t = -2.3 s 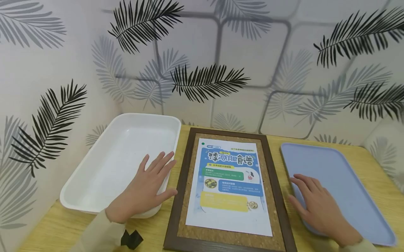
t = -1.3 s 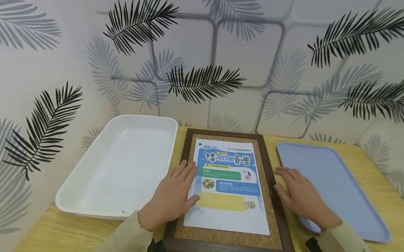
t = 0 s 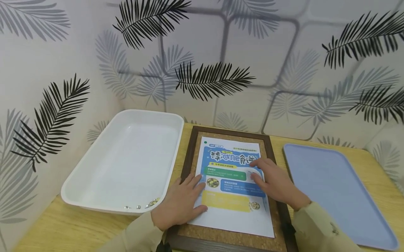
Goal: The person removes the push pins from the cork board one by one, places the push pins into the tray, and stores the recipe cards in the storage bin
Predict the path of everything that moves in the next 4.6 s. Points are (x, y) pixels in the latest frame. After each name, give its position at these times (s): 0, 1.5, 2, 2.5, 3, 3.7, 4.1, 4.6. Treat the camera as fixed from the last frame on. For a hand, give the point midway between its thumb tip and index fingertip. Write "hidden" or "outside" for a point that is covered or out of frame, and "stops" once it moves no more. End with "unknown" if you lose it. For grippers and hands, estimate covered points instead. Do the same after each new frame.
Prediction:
right hand: (247, 166) (221, 158) (216, 155) (215, 152) (212, 150) (208, 144) (207, 142) (206, 141)

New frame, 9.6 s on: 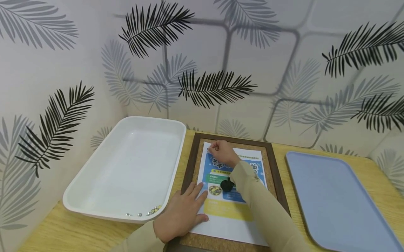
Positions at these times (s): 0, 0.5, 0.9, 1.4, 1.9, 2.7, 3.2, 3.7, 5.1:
green push pin: (209, 150) (217, 155) (225, 161) hidden hidden hidden hidden (305, 187) (307, 189)
right hand: (210, 148) (217, 153) (225, 158) (234, 164) (248, 171) (266, 174) (286, 179) (299, 183) (302, 185)

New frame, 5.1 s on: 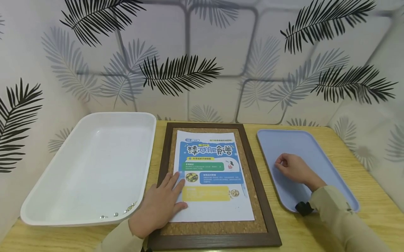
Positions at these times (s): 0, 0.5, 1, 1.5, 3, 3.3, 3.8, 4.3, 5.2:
colorful printed recipe sheet: (209, 172) (209, 172) (209, 172) (209, 172) (206, 172) (212, 170) (221, 170) (222, 173) (224, 172)
right hand: (271, 162) (260, 164) (246, 167) (242, 165) (233, 161) (236, 158) (246, 158) (248, 161) (252, 164)

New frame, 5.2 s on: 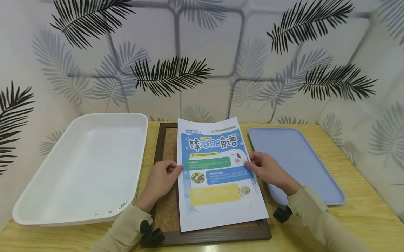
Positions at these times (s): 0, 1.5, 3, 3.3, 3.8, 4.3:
colorful printed recipe sheet: (215, 169) (170, 160) (100, 159) (99, 158) (97, 158) (103, 170)
left hand: (184, 166) (141, 149) (80, 146) (77, 145) (75, 144) unknown
right hand: (242, 162) (205, 153) (139, 152) (136, 153) (135, 155) unknown

